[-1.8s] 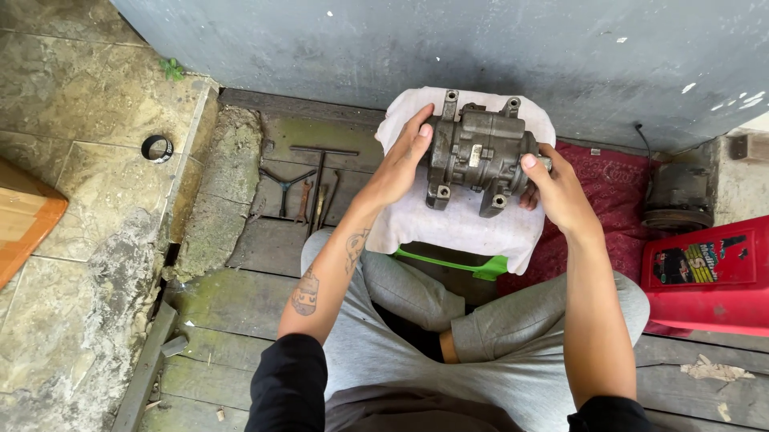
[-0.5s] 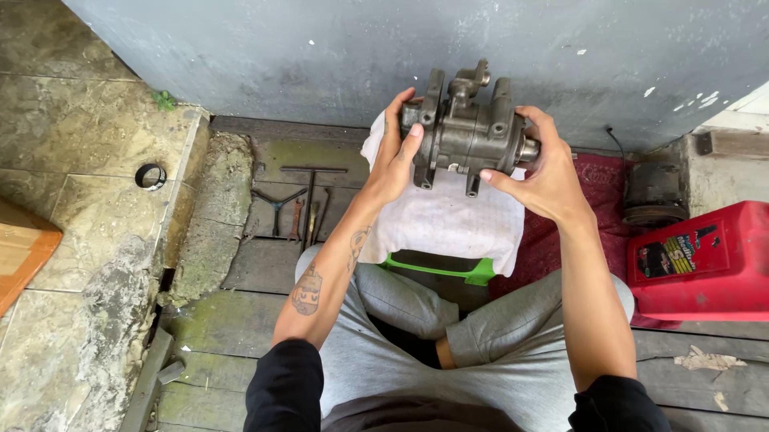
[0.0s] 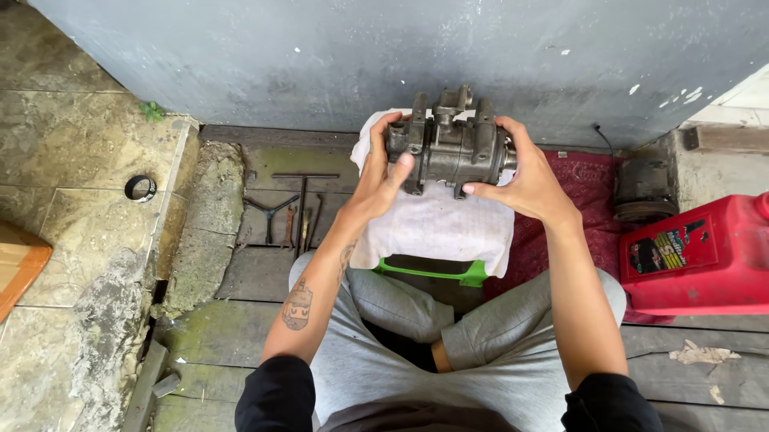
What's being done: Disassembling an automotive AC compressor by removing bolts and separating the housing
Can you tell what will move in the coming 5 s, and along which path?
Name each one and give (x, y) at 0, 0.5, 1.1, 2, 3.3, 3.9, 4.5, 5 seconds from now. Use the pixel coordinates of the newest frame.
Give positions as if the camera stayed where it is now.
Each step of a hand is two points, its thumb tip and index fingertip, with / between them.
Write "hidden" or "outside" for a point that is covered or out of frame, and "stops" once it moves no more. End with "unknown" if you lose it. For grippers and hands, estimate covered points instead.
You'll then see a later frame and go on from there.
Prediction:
gray metal AC compressor: (448, 145) (452, 145) (456, 146) (454, 155) (455, 152) (463, 161) (449, 159) (439, 162)
left hand: (412, 156)/(401, 113) (432, 178)/(408, 114) (430, 182)/(413, 124) (421, 203)/(387, 118) (431, 165)/(444, 85) (438, 174)/(461, 101) (301, 129)/(313, 124) (288, 223)/(287, 218)
right hand: (469, 192)/(495, 121) (470, 196)/(499, 115) (478, 194)/(514, 115) (465, 185)/(529, 90) (450, 169)/(501, 111) (443, 182)/(492, 103) (425, 182)/(466, 102) (438, 166)/(462, 104)

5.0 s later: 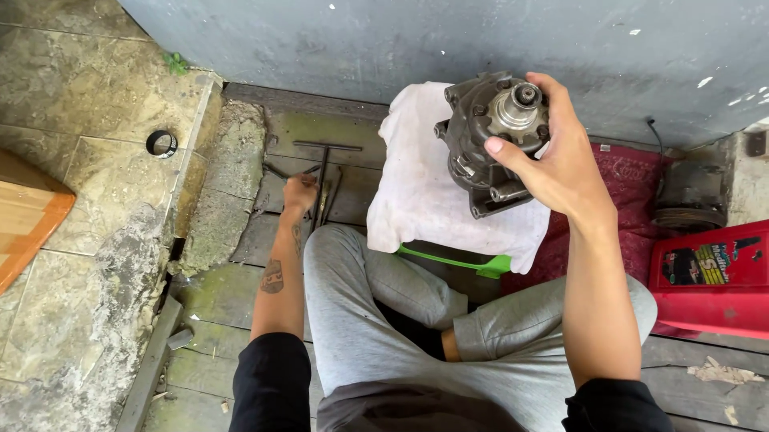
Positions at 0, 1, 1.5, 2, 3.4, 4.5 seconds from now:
gray metal AC compressor: (494, 142) (510, 138) (505, 139) (508, 139) stops
black Y-shaped socket wrench: (290, 180) (290, 180) (311, 170) (403, 59) (509, 30) (522, 20)
left hand: (314, 189)/(313, 184) (294, 205)/(285, 198) (303, 188)/(277, 179) (338, 112)/(308, 62) (511, 59)/(544, 44) (503, 59)/outside
right hand: (493, 147)/(530, 77) (509, 145)/(544, 75) (495, 150)/(534, 75) (499, 149)/(536, 76) (511, 144)/(546, 78) (518, 147)/(537, 76)

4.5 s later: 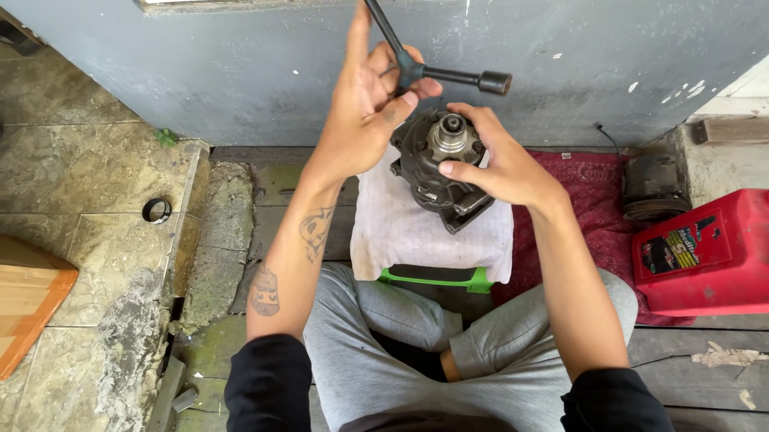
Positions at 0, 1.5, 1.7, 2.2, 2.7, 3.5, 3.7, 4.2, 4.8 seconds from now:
black Y-shaped socket wrench: (410, 71) (427, 95) (421, 93) (424, 93) (427, 90) (415, 79) (417, 84) (419, 71) (429, 80)
left hand: (412, 101)/(371, 1) (431, 133)/(403, 33) (449, 68)/(438, 58) (435, 86)/(443, 73) (444, 74)/(429, 26) (445, 104)/(428, 83) (454, 105)/(432, 79) (425, 66)/outside (410, 93)/(434, 53)
right hand: (446, 170)/(452, 108) (453, 170)/(446, 110) (424, 178)/(436, 117) (422, 177)/(437, 110) (430, 178)/(432, 124) (435, 176)/(442, 108) (439, 179)/(440, 111) (423, 169)/(450, 105) (425, 172)/(446, 108)

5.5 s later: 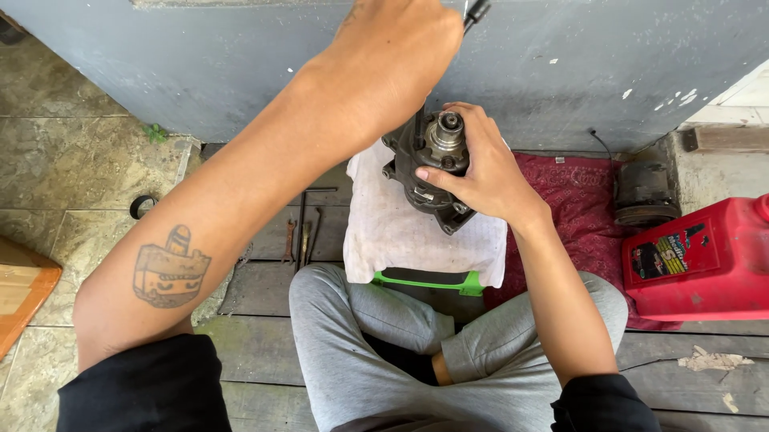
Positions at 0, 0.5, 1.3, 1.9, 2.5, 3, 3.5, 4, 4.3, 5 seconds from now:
black Y-shaped socket wrench: (424, 66) (414, 86) (420, 80) (426, 87) (422, 83) (430, 90) (429, 92) (424, 86) (423, 95) (417, 91)
left hand: (414, 58)/(412, 65) (400, 102)/(402, 95) (402, 78)/(427, 83) (421, 85)/(422, 74) (414, 77)/(430, 73) (418, 89)/(422, 69) (421, 100)/(434, 51) (407, 93)/(430, 83) (412, 105)/(424, 80) (396, 86)/(422, 96)
right hand: (421, 175)/(445, 111) (420, 177)/(441, 113) (419, 178)/(441, 119) (419, 178)/(439, 118) (420, 181)/(439, 119) (425, 184)/(438, 121) (422, 186)/(437, 125) (420, 191)/(435, 125) stops

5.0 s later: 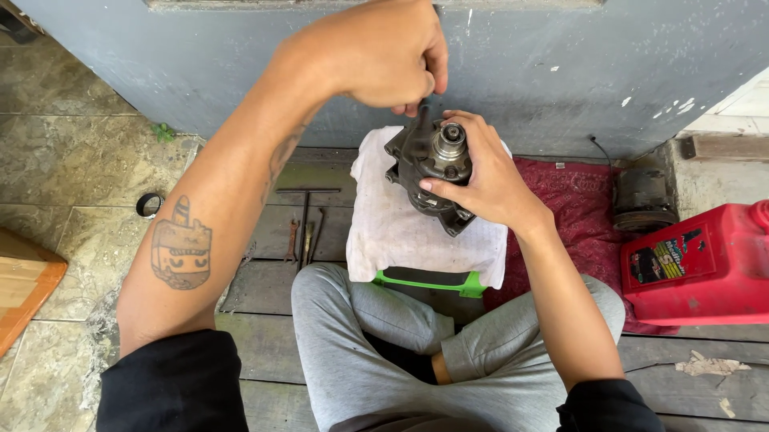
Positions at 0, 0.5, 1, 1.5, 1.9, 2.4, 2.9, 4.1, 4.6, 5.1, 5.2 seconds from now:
gray metal AC compressor: (434, 174) (438, 172) (450, 179) (470, 173) (467, 154) (466, 145) (448, 140) (476, 163) (480, 154) (465, 164) (462, 163)
black Y-shaped socket wrench: (427, 89) (444, 91) (465, 102) (484, 142) (465, 143) (444, 135) (372, 116) (420, 124) (463, 91) (428, 106) (411, 114)
left hand: (406, 83)/(431, 94) (429, 87)/(431, 82) (456, 131)/(472, 93) (472, 159)/(499, 140) (459, 151)/(492, 121) (446, 145)/(471, 115) (399, 96)/(383, 108) (465, 126)/(432, 118) (481, 144)/(473, 86) (443, 173)/(440, 116) (441, 166)/(428, 122)
right hand: (425, 189)/(443, 126) (430, 187)/(447, 124) (430, 191)/(462, 123) (443, 183)/(500, 143) (438, 166)/(505, 139) (433, 165)/(492, 122) (411, 173)/(477, 116) (480, 199)/(503, 149) (435, 207)/(523, 156) (422, 215)/(502, 160) (431, 227)/(515, 159)

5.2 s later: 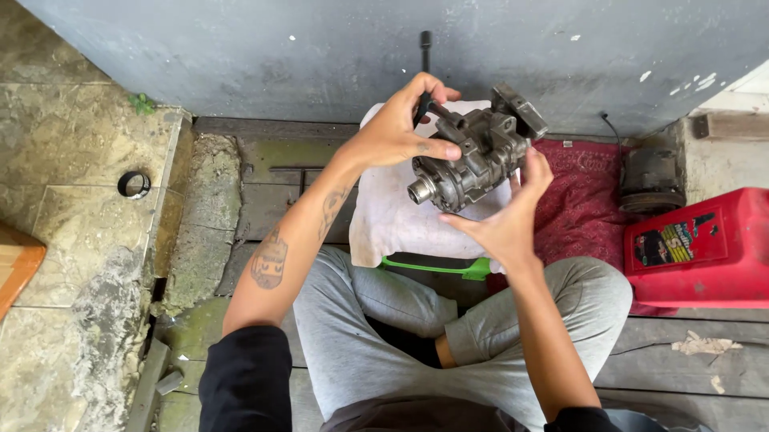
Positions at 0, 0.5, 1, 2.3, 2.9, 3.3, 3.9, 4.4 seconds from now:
black Y-shaped socket wrench: (424, 98) (367, 192) (376, 154) (359, 137) (363, 135) (359, 134) (366, 158) (363, 168)
left hand: (455, 157)/(441, 108) (421, 217)/(380, 188) (415, 175)/(384, 149) (377, 135)/(370, 122) (379, 133)/(377, 118) (366, 124)/(379, 144) (413, 175)/(382, 153) (428, 168)/(382, 169)
right hand: (440, 219)/(531, 150) (485, 190)/(512, 111) (477, 197)/(547, 139) (490, 179)/(527, 142) (491, 179)/(529, 141) (491, 179)/(530, 141) (487, 185)/(539, 119) (508, 148)/(525, 110)

